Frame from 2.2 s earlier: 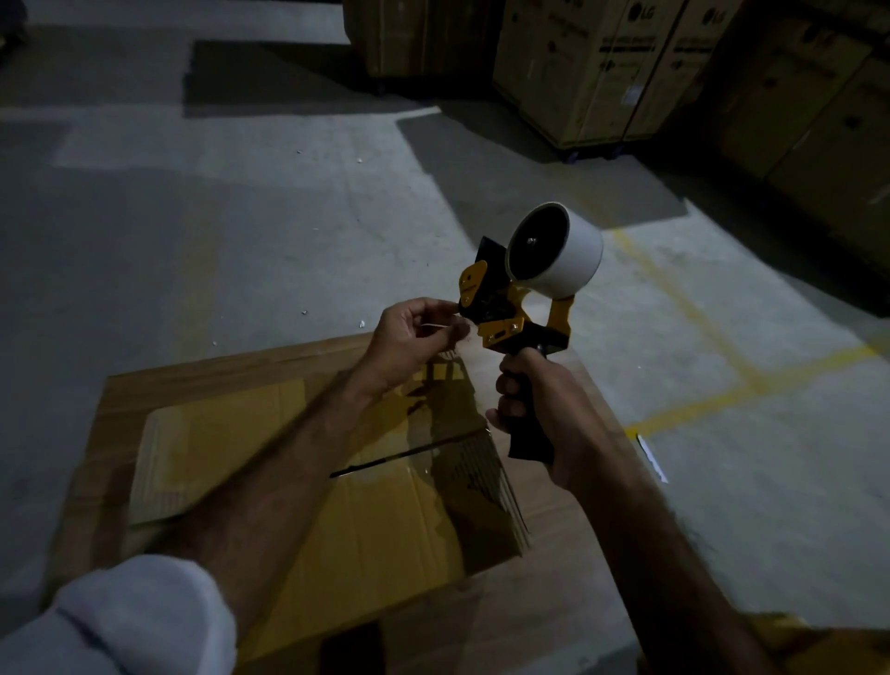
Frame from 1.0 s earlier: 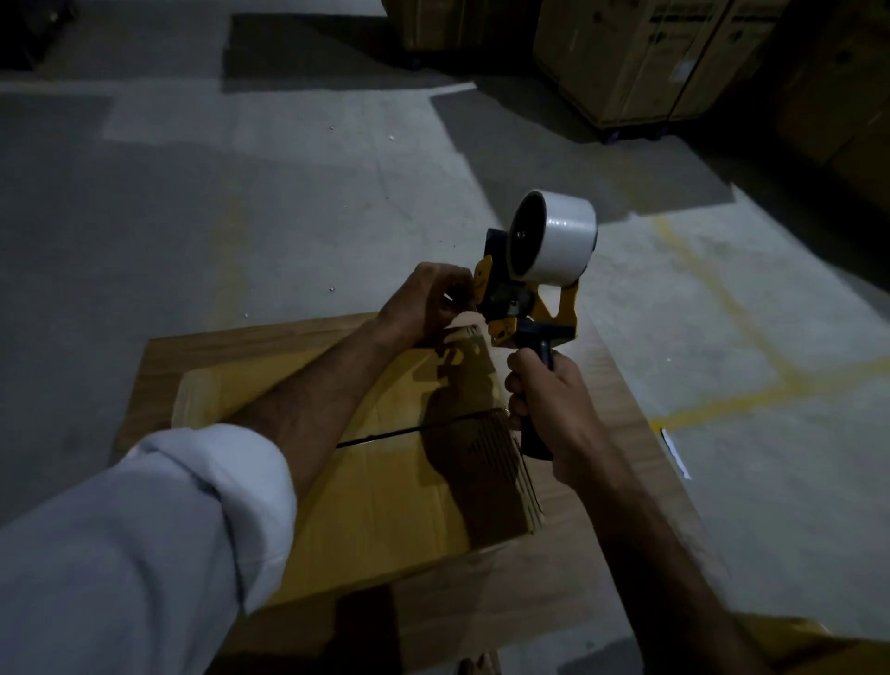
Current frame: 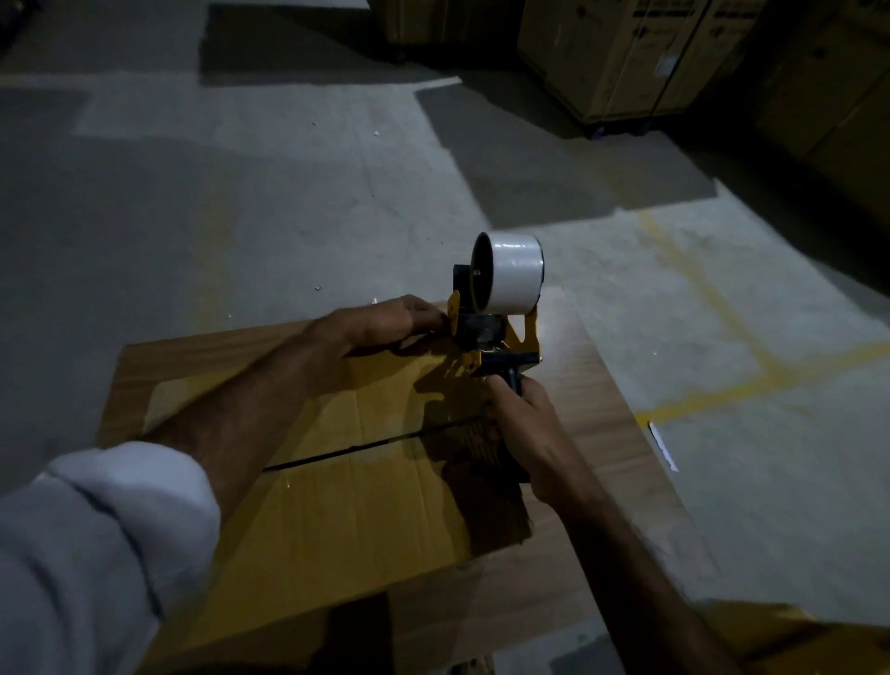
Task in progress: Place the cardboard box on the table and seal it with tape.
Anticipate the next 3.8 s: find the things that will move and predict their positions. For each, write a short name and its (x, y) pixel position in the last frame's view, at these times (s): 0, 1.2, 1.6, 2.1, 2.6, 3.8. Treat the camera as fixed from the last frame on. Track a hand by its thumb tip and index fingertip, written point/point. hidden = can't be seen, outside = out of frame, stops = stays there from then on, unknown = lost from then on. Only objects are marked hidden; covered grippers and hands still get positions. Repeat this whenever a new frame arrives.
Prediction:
yellow and black tape dispenser: (498, 338) (503, 417) (518, 426) (513, 433) (535, 438) (556, 459)
brown cardboard box: (334, 470) (302, 493) (298, 494) (298, 496) (309, 490) (314, 530)
left hand: (445, 320)/(445, 341) (439, 334)/(442, 358) (465, 336)/(449, 370) (438, 362)/(478, 353) (469, 355)/(464, 322) (465, 409)/(487, 362)
right hand: (484, 377)/(474, 396) (487, 468)/(470, 483) (495, 479)/(485, 501) (500, 488)/(487, 506) (524, 493)/(511, 507) (545, 522)/(559, 547)

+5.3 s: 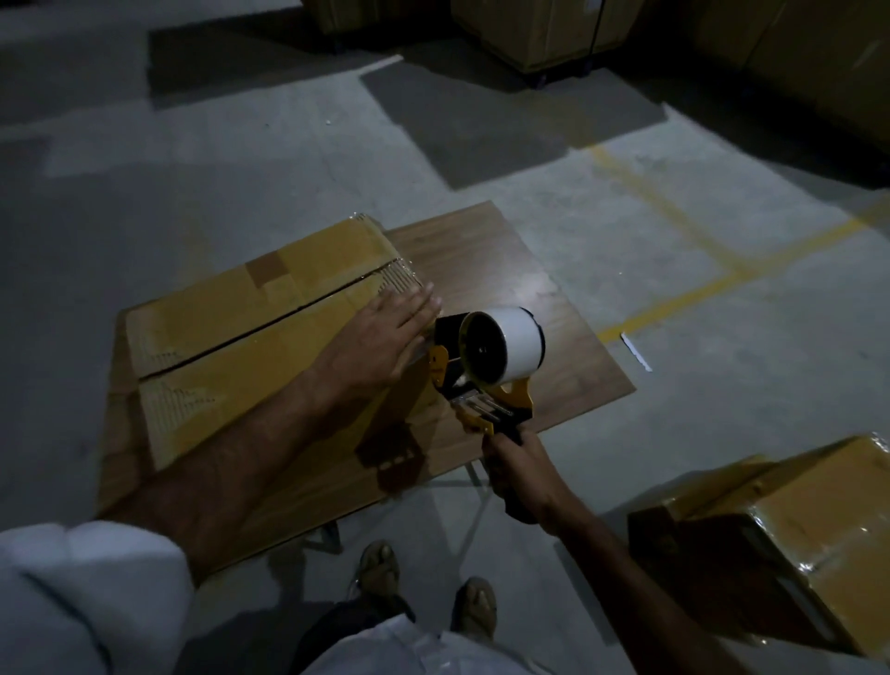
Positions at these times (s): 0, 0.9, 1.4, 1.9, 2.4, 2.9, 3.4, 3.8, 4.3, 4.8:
yellow and black tape dispenser: (487, 394) (497, 392) (485, 382) (502, 428) (510, 355) stops
brown cardboard box: (285, 362) (293, 361) (283, 354) (271, 348) (250, 328) (250, 328) (260, 327) stops
left hand: (421, 337)/(434, 295) (426, 339)/(436, 293) (422, 338)/(433, 293) (410, 341)/(420, 292) (360, 357)/(390, 320) (382, 356)/(378, 327) (385, 384)/(373, 329) (382, 384)/(368, 332) (385, 384)/(368, 332) (379, 389)/(354, 355)
right hand: (485, 447)/(490, 446) (496, 436)/(503, 450) (476, 434)/(494, 441) (488, 474)/(484, 488) (508, 398)/(517, 399) (400, 339)/(409, 307) (395, 376)/(392, 319) (388, 374)/(389, 320) (394, 372)/(387, 320) (381, 386)/(387, 341)

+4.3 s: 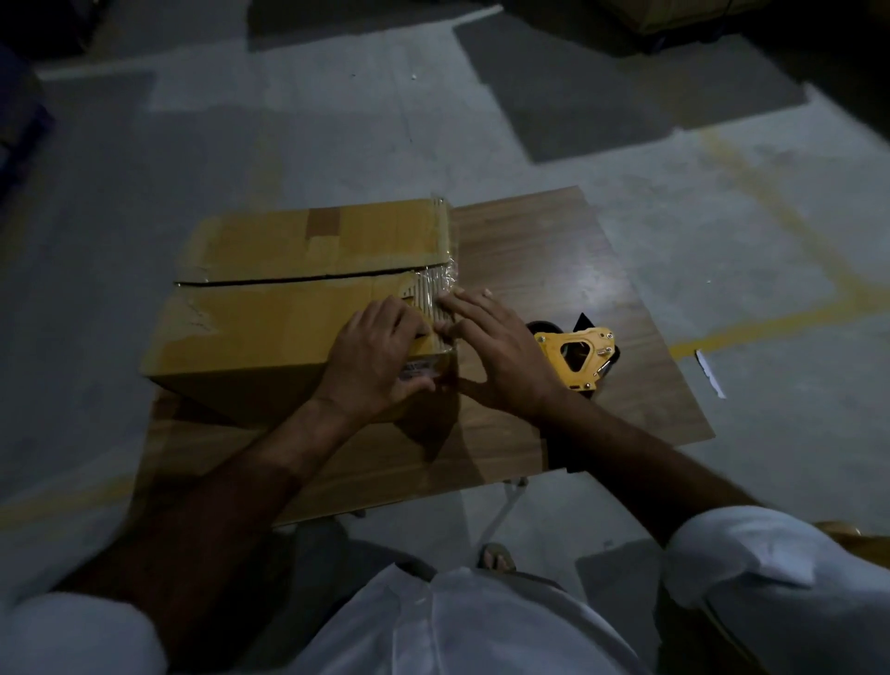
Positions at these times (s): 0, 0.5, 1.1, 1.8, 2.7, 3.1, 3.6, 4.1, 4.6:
brown cardboard box: (309, 302) (307, 310) (304, 306) (306, 306) (330, 281) (332, 282) (336, 281) (339, 273) (347, 269)
left hand: (428, 388)/(417, 330) (420, 396)/(399, 354) (426, 384)/(421, 309) (362, 426)/(362, 366) (306, 361)/(305, 342) (328, 381)/(308, 348) (369, 374)/(343, 344) (398, 357)/(371, 331) (436, 341)/(409, 322)
right hand: (439, 377)/(441, 319) (423, 391)/(437, 342) (428, 394)/(435, 314) (363, 464)/(374, 356) (333, 355)/(345, 343) (352, 372)/(367, 340) (389, 367)/(399, 334) (416, 350)/(424, 318) (444, 343)/(437, 309)

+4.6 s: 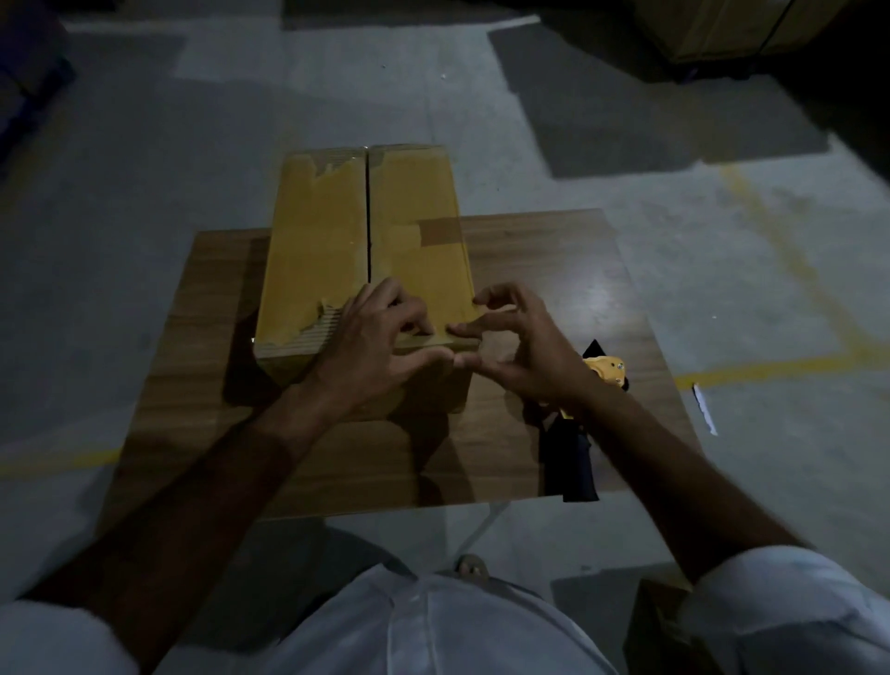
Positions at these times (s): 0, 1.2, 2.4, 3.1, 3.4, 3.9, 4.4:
brown cardboard box: (369, 271) (366, 272) (327, 268) (327, 269) (323, 270) (340, 264) (322, 270)
left hand: (451, 355)/(425, 332) (375, 369)/(370, 339) (253, 375)/(269, 337) (265, 364)/(261, 330) (278, 373)/(263, 331) (328, 368)/(319, 314) (293, 367)/(306, 338)
right hand: (459, 359)/(455, 322) (413, 356)/(419, 334) (259, 352)/(303, 337) (297, 380)/(306, 339) (288, 368)/(296, 336) (385, 352)/(423, 289) (339, 399)/(356, 349)

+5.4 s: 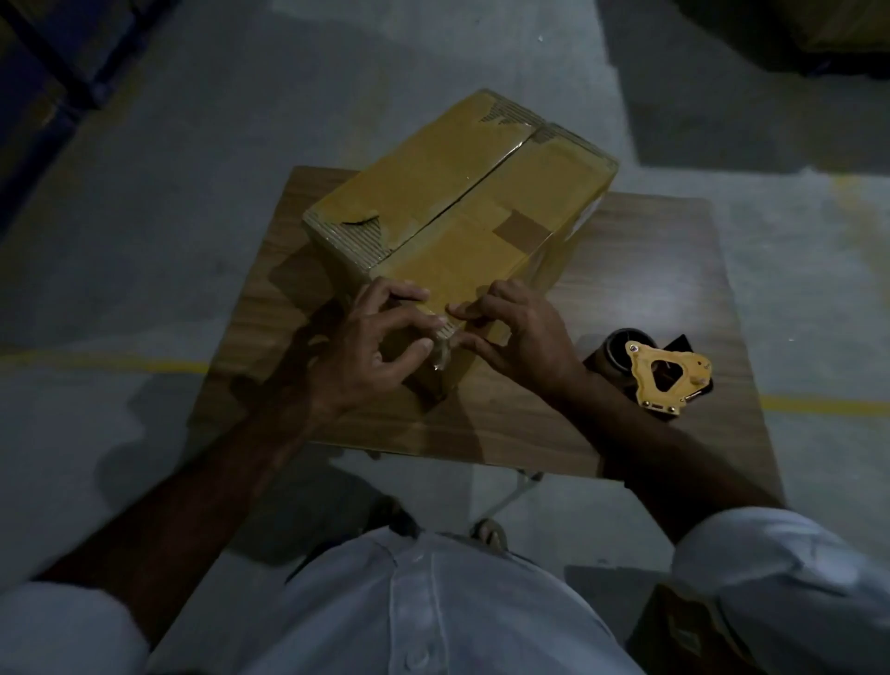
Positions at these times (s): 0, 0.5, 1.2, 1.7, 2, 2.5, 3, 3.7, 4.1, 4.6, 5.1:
brown cardboard box: (459, 230) (466, 233) (463, 234) (463, 242) (468, 243) (471, 248) (470, 245) (450, 237) stops
left hand: (428, 340)/(435, 323) (441, 346)/(434, 316) (450, 342)/(440, 313) (449, 351)/(434, 305) (459, 373)/(437, 310) (453, 349)/(436, 317) (424, 375)/(435, 315) (429, 345)/(438, 314) (433, 350)/(439, 317) (437, 360)/(449, 314) (440, 348)/(446, 312)
right hand: (455, 335)/(460, 309) (450, 358)/(461, 314) (460, 346)/(463, 314) (449, 349)/(460, 315) (448, 351)/(462, 315) (467, 340)/(460, 309) (460, 363)/(464, 321) (434, 349)/(462, 320) (448, 359)/(474, 316) (466, 363)/(464, 353) (461, 352)/(476, 355)

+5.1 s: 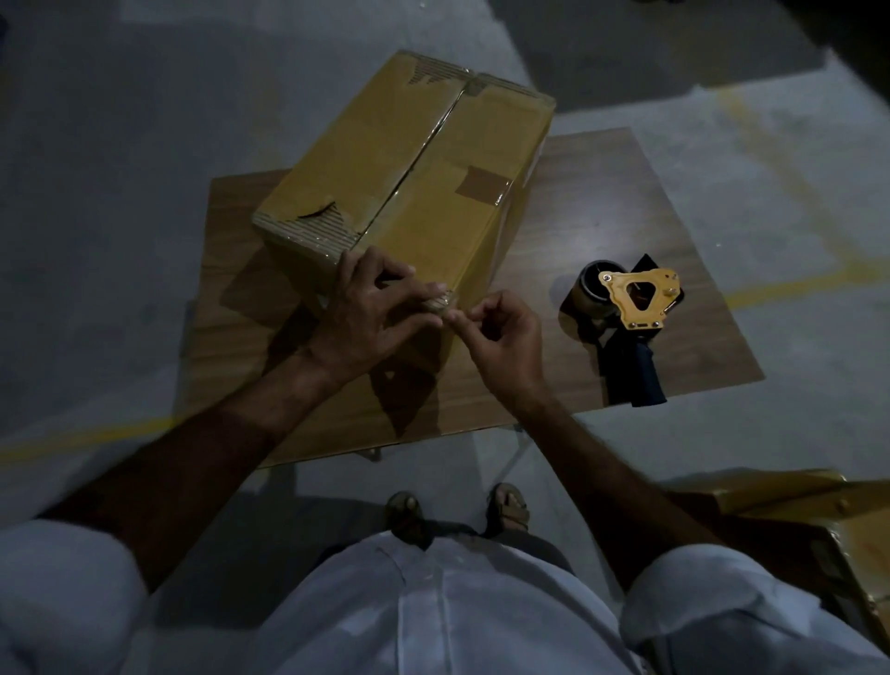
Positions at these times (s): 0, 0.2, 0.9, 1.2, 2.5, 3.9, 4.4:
brown cardboard box: (409, 202) (408, 201) (405, 202) (402, 202) (406, 205) (414, 194) (419, 183)
left hand: (435, 319)/(431, 282) (436, 319)/(435, 281) (439, 325)/(428, 281) (434, 349)/(423, 279) (444, 332)/(450, 279) (374, 226)/(331, 200) (444, 281)/(388, 243)
right hand: (455, 319)/(471, 317) (454, 317)/(458, 310) (455, 317)/(458, 297) (465, 345)/(465, 336) (467, 318)/(478, 277) (429, 293)/(456, 229) (518, 235)/(507, 193)

